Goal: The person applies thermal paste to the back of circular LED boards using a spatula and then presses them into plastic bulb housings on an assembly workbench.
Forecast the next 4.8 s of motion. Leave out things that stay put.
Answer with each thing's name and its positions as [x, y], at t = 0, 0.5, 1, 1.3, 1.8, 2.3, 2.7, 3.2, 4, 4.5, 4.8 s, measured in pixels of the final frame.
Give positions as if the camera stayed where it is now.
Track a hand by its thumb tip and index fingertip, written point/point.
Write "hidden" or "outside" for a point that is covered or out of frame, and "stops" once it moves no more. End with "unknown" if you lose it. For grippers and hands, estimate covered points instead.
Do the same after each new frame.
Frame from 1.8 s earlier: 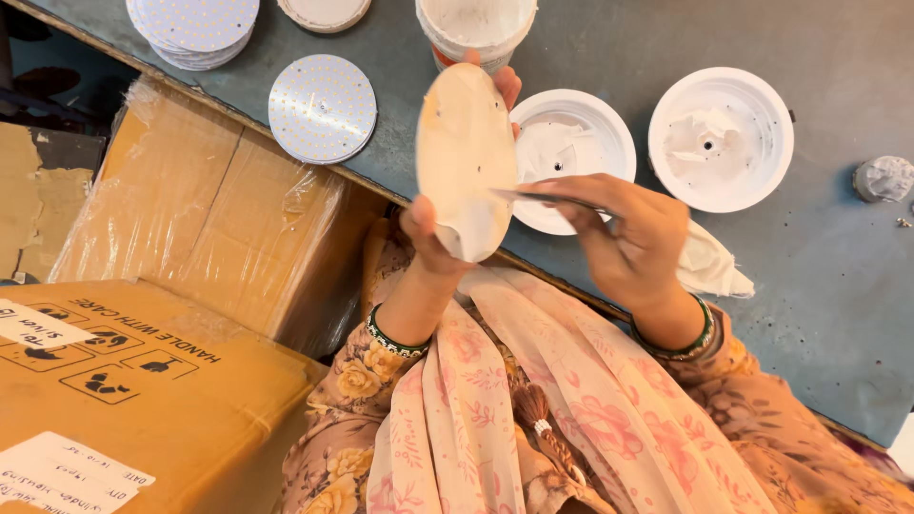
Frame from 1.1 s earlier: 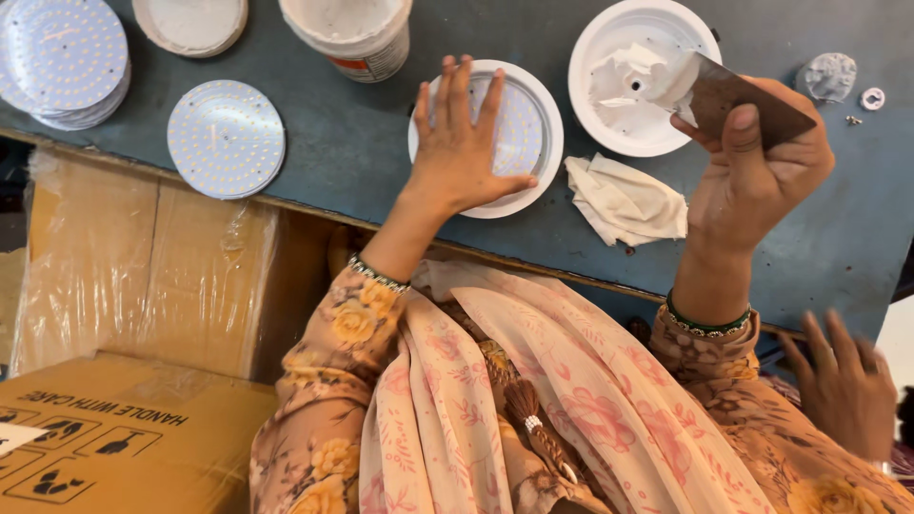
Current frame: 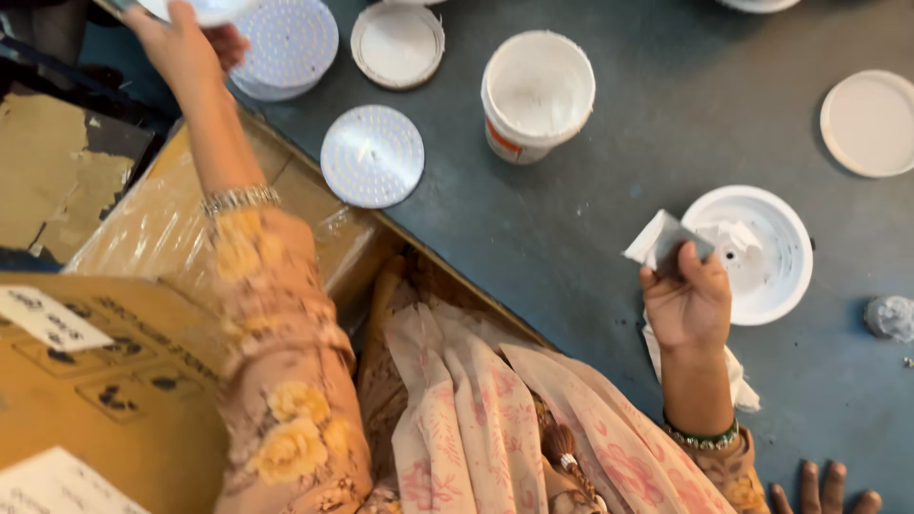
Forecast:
round LED board: [197, 3] outside hidden hidden hidden hidden hidden hidden hidden hidden hidden
white plastic bulb housing: [197, 6] outside hidden hidden hidden hidden hidden hidden hidden hidden hidden
white plastic bulb housing: [744, 254] [744, 254] [744, 254] [744, 254] [709, 257] [602, 260] stops
flat metal spatula: [668, 246] [664, 228] [716, 279] [842, 324] [799, 283] [673, 249] [605, 234] [617, 236] [616, 231] [628, 284] [632, 246]
left hand: outside outside outside [618, 313]/[661, 274] [666, 216]/[660, 199] [548, 242]/[529, 228] [555, 235]/[554, 218] [555, 236]/[554, 218] [554, 217]/[553, 202] [557, 214]/[557, 198] [566, 210]/[556, 201]
right hand: [694, 249]/[686, 236] [688, 229]/[685, 222] [739, 288]/[734, 273] [871, 341]/[871, 328] [819, 291]/[816, 279] [671, 253]/[670, 239] [604, 253]/[596, 231] [628, 249]/[616, 234] [637, 239]/[620, 232] [651, 289]/[631, 285] [650, 261]/[638, 255]

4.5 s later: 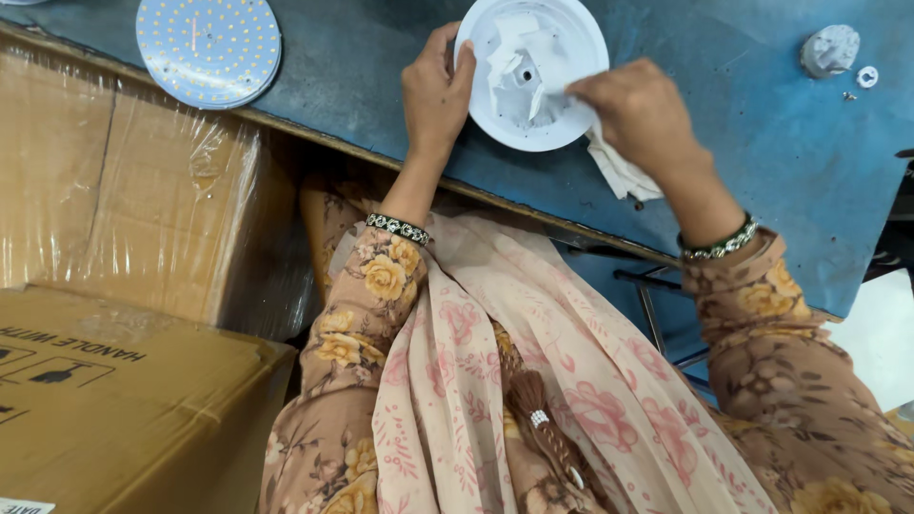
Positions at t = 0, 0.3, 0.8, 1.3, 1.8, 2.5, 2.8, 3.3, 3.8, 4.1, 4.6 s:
white plastic bulb housing: [531, 71] [533, 72] [517, 81] [521, 75] [520, 76] [520, 75] [521, 75] [527, 84] [520, 84] [525, 85] [528, 130]
flat metal spatula: [567, 91] [561, 50] [560, 94] [540, 116] [547, 93] [507, 64] [521, 37] [511, 133] [498, 98] [543, 143] [611, 88]
left hand: [470, 37]/[465, 20] [478, 27]/[464, 23] [460, 39]/[453, 19] [461, 49]/[454, 32] [457, 53]/[450, 37] [458, 52]/[458, 36] [459, 54]/[459, 39] [461, 58]/[461, 42] [457, 57]/[457, 41] [459, 59]/[459, 44] [456, 124]/[433, 97]
right hand: [591, 89]/[570, 92] [583, 62]/[569, 57] [577, 89]/[560, 81] [557, 125]/[536, 117] [562, 108]/[543, 97] [522, 74]/[505, 63] [531, 47]/[512, 40] [543, 144]/[511, 142] [525, 102]/[498, 100] [588, 143]/[552, 149] [616, 93]/[610, 82]

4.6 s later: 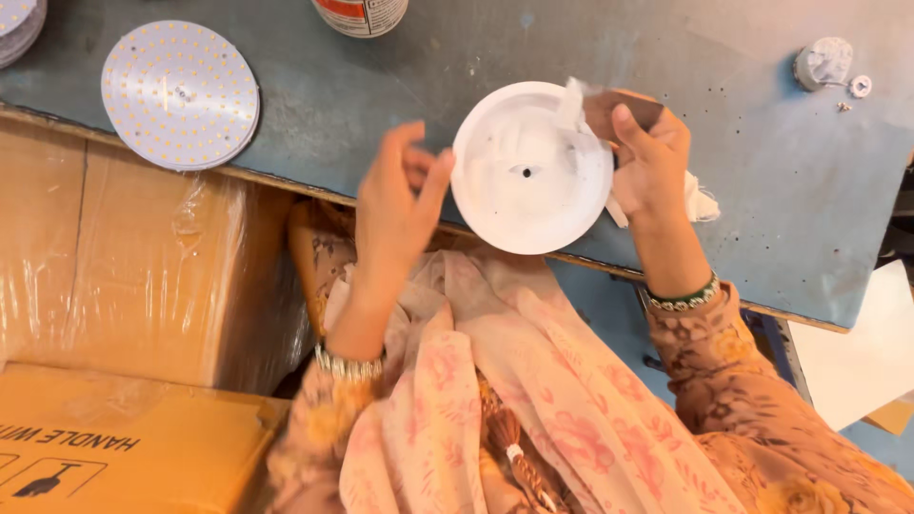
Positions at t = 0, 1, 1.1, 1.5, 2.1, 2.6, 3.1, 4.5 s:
white plastic bulb housing: [531, 168] [483, 133] stops
flat metal spatula: [611, 111] [493, 140] [533, 84] [510, 161] [479, 173] [483, 120] [507, 133] [582, 104]
left hand: [453, 164]/[428, 137] [430, 122]/[428, 92] [430, 120]/[428, 92] [429, 119]/[428, 92] [426, 115]/[427, 89] [427, 116]/[430, 88] [428, 114]/[431, 88] [329, 79]/[236, 34]
right hand: [617, 117]/[609, 105] [511, 140]/[492, 125] [534, 99]/[523, 85] [533, 177]/[512, 164] [509, 183]/[483, 180] [510, 125]/[483, 123] [533, 145]/[510, 134] [577, 99]/[580, 85]

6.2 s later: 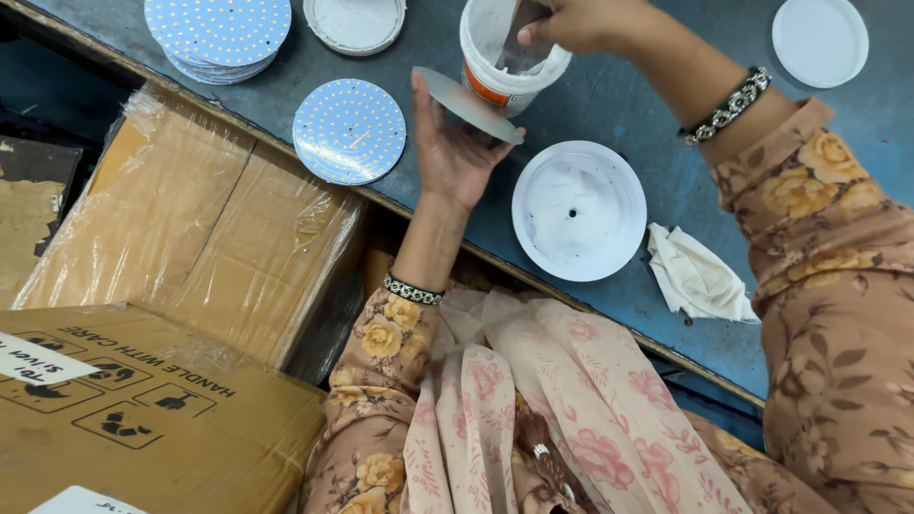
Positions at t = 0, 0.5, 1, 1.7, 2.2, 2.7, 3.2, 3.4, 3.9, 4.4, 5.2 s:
flat metal spatula: [526, 36] [546, 34] [527, 21] [525, 225] [534, 266] [530, 247] [534, 249] [520, 278] [528, 273] [588, 235] [635, 285]
round LED board: [468, 106] [474, 107] [449, 125] [466, 187] [466, 202] [476, 213] [483, 217] [466, 219] [473, 223] [515, 226] [555, 289]
left hand: [414, 88]/[459, 78] [421, 93]/[449, 87] [372, 121]/[456, 86] [414, 219]/[421, 95] [431, 244]/[410, 120] [418, 247]/[424, 126] [425, 241]/[438, 126] [420, 250]/[421, 130] [423, 254]/[429, 136] [435, 223]/[498, 139] [461, 266]/[539, 205]
right hand: [511, 29]/[506, 12] [544, 23]/[544, 8] [556, 16]/outside [533, 235]/[520, 221] [556, 274]/[538, 271] [551, 262]/[541, 250] [578, 263]/[553, 260] [558, 281]/[537, 285] [569, 271]/[548, 277] [609, 248]/[604, 240] [671, 304]/[669, 299]

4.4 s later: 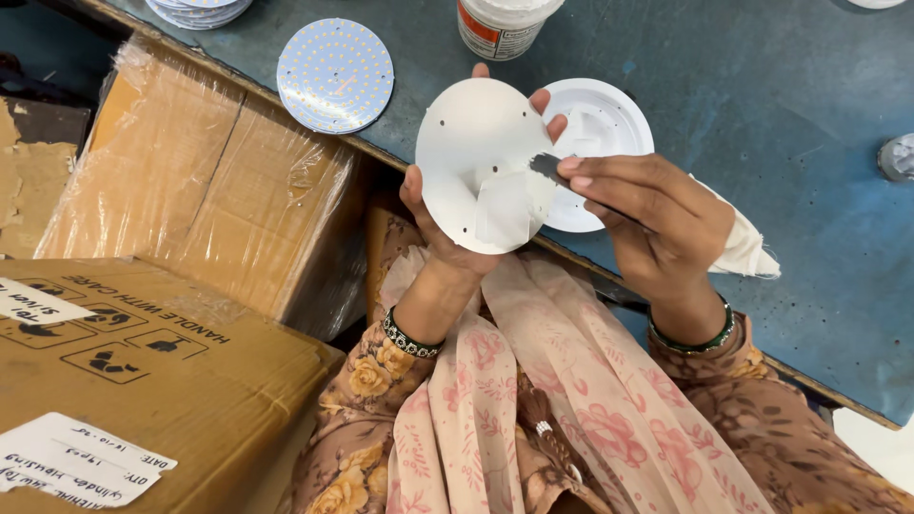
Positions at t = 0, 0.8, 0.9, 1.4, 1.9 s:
flat metal spatula: [563, 174] [618, 231] [606, 259] [560, 300] [305, 253]
round LED board: [486, 166] [525, 228] [530, 229] [513, 213] [284, 141]
left hand: [403, 164]/[476, 76] [434, 211]/[521, 147] [440, 220]/[519, 145] [406, 227]/[481, 129] [234, 161]/[309, 72]
right hand: [586, 188]/[577, 178] [656, 250]/[652, 244] [627, 279]/[631, 275] [599, 316]/[594, 298] [593, 337]/[595, 349]

